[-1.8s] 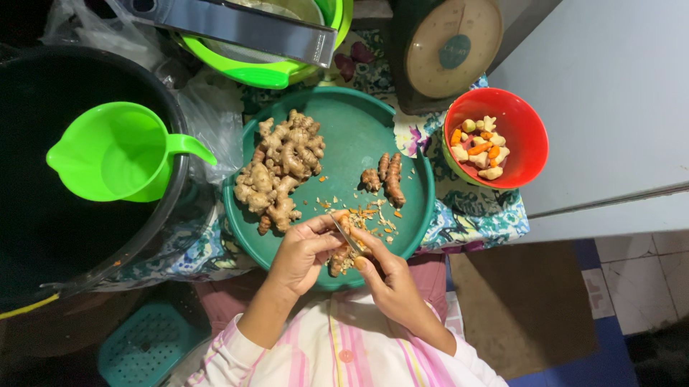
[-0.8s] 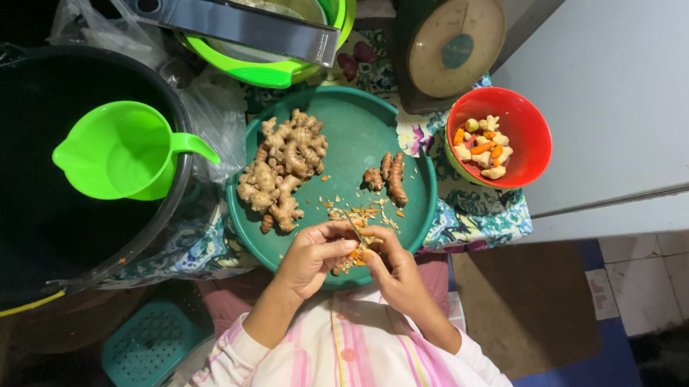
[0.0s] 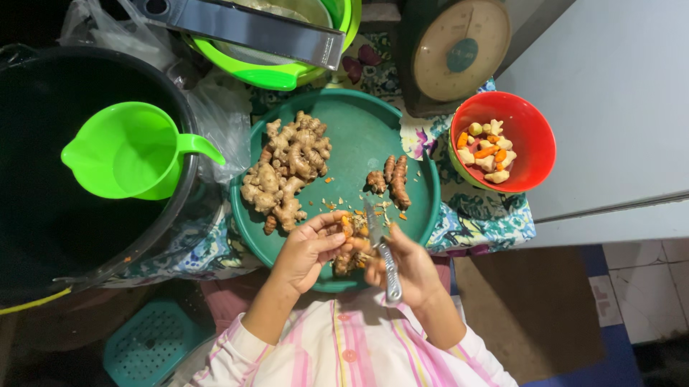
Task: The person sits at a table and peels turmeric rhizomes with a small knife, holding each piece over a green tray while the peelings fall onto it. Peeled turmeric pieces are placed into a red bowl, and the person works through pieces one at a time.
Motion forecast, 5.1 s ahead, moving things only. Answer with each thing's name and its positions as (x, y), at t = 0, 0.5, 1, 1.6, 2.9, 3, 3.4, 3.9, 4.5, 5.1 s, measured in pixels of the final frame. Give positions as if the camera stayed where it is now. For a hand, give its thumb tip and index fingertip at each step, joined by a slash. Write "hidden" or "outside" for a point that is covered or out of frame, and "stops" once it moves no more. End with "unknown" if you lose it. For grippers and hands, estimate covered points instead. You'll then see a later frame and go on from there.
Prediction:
small knife: (382, 247) (352, 237) (355, 238) (366, 235) (351, 235) (355, 235) (361, 235) (378, 236) (370, 235) (347, 244)
small turmeric piece: (347, 227) (350, 224) (352, 224) (361, 243) (351, 226) (353, 229) (356, 243) (358, 229) (350, 229) (341, 231)
left hand: (341, 235)/(343, 216) (341, 234)/(347, 217) (342, 235)/(350, 221) (356, 242)/(363, 229) (345, 242)/(348, 222) (349, 243)/(352, 225) (352, 248)/(357, 231) (346, 238)/(357, 223) (340, 231)/(349, 223) (332, 234)/(337, 219)
right hand: (399, 229)/(375, 240) (365, 260)/(363, 229) (366, 258)/(361, 230) (370, 242)/(366, 226) (361, 258)/(359, 231) (362, 252)/(362, 231) (367, 249)/(364, 228) (385, 235)/(371, 223) (378, 244)/(363, 229) (359, 266)/(356, 234)

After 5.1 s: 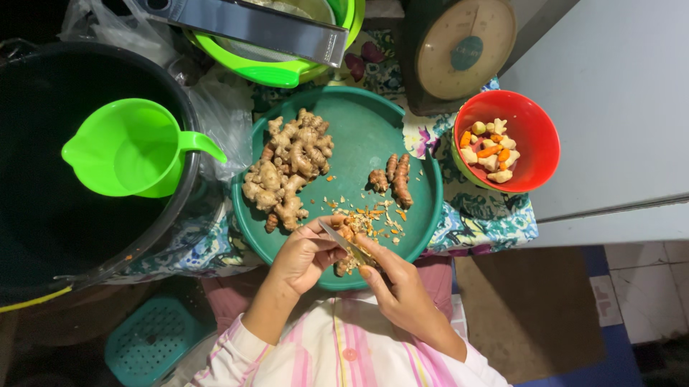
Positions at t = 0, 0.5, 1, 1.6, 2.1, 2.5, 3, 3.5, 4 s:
small knife: (351, 247) (348, 246) (351, 243) (345, 235) (378, 212) (363, 236) (343, 246) (348, 240) (375, 241)
small turmeric piece: (344, 233) (347, 236) (352, 237) (340, 237) (333, 219) (336, 224) (343, 232) (349, 245) (349, 241)
left hand: (336, 236)/(340, 221) (340, 243)/(347, 225) (337, 238)/(340, 230) (329, 230)/(336, 225) (325, 221)/(328, 207) (329, 231)/(328, 213) (337, 242)/(339, 227) (343, 247)/(347, 235) (343, 245)/(347, 232)
right hand: (364, 270)/(360, 237) (361, 266)/(359, 241) (367, 265)/(357, 235) (355, 244)/(348, 223) (386, 224)/(380, 221) (370, 251)/(364, 225) (358, 267)/(352, 241) (361, 259)/(356, 238) (384, 250)/(370, 236)

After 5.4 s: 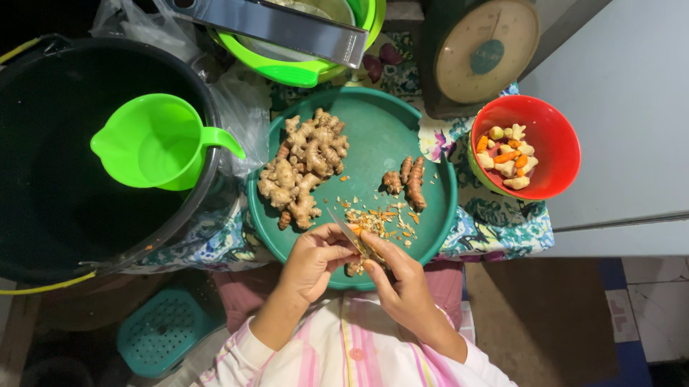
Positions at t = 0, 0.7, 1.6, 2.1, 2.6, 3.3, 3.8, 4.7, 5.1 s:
small knife: (356, 241) (384, 244) (365, 246) (371, 237) (367, 240) (375, 245) (356, 249) (348, 256) (352, 251)
right hand: (368, 263)/(366, 235) (397, 246)/(383, 232) (371, 259)/(365, 232) (377, 249)/(365, 230) (377, 252)/(366, 232) (380, 252)/(369, 232) (367, 268)/(365, 235) (362, 281)/(362, 243) (360, 273)/(359, 244)

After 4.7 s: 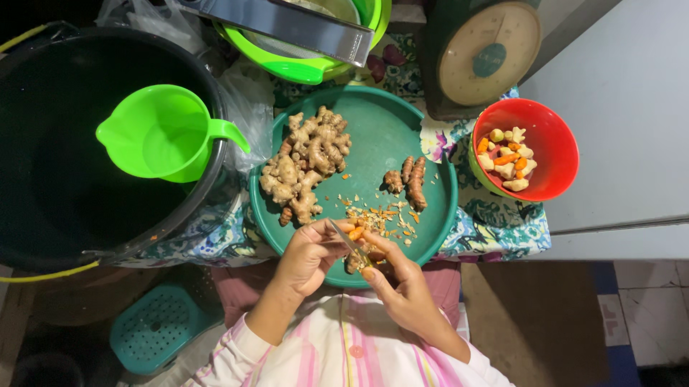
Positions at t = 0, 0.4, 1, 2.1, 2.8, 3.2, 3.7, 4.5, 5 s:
small knife: (353, 246) (357, 241) (366, 235) (360, 231) (363, 239) (363, 243) (361, 241) (547, 165) (392, 223)
small turmeric piece: (355, 233) (357, 232) (361, 241) (354, 234) (349, 227) (346, 224) (347, 227) (434, 180) (493, 148)
thick turmeric rhizome: (354, 262) (354, 262) (354, 262) (354, 262) (354, 262) (354, 262) (354, 262) (354, 262) (368, 241)
left hand: (343, 246)/(349, 225) (348, 248)/(350, 236) (355, 245)/(358, 229) (343, 229)/(348, 224) (353, 237)/(350, 223) (347, 233)/(348, 223) (343, 232)/(345, 226) (340, 237)/(346, 227) (365, 248)/(361, 235)
right hand: (366, 272)/(367, 234) (365, 263)/(364, 234) (373, 254)/(371, 233) (368, 253)/(369, 226) (367, 256)/(363, 227) (373, 255)/(365, 228) (371, 256)/(361, 231) (513, 175)/(527, 162) (391, 237)/(393, 218)

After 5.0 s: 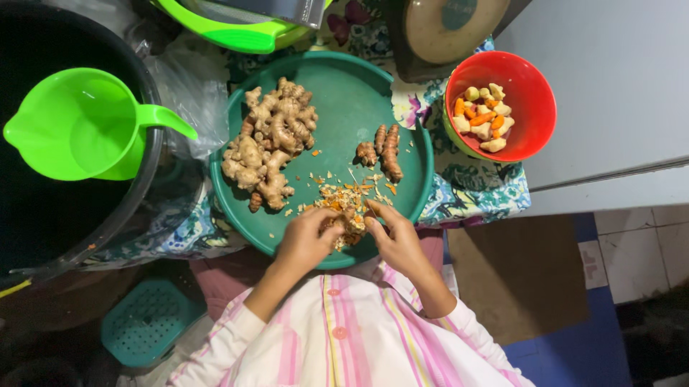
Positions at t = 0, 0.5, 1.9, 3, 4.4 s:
small knife: (365, 202) (375, 208) (348, 208) (319, 212) (322, 214)
thick turmeric rhizome: (341, 224) (333, 206) (334, 213) (320, 194) (319, 196)
left hand: (340, 230)/(334, 217) (327, 207)/(336, 197) (339, 221)/(337, 213) (307, 208)/(310, 184) (308, 209)/(310, 180)
right hand: (365, 217)/(365, 197) (383, 205)/(364, 215) (356, 213)/(352, 202) (338, 236)/(332, 209) (340, 241)/(335, 208)

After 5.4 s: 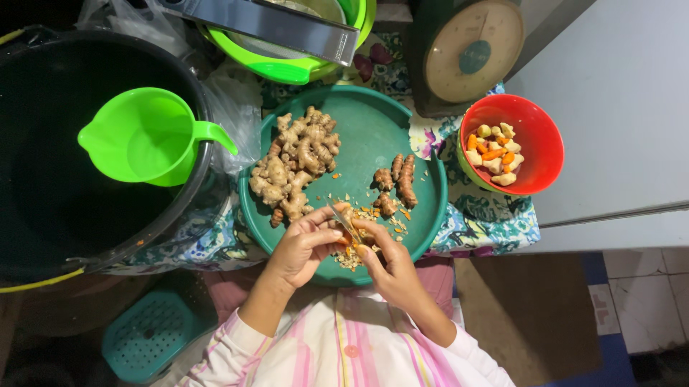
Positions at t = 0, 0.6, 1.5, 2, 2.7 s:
small knife: (350, 230) (347, 214) (342, 224) (340, 225) (354, 229)
left hand: (337, 232)/(344, 210) (338, 229)/(346, 213) (329, 228)/(335, 196) (329, 224)/(334, 196) (336, 230)/(344, 206)
right hand: (360, 248)/(354, 223) (359, 234)/(356, 211) (358, 251)/(355, 219) stops

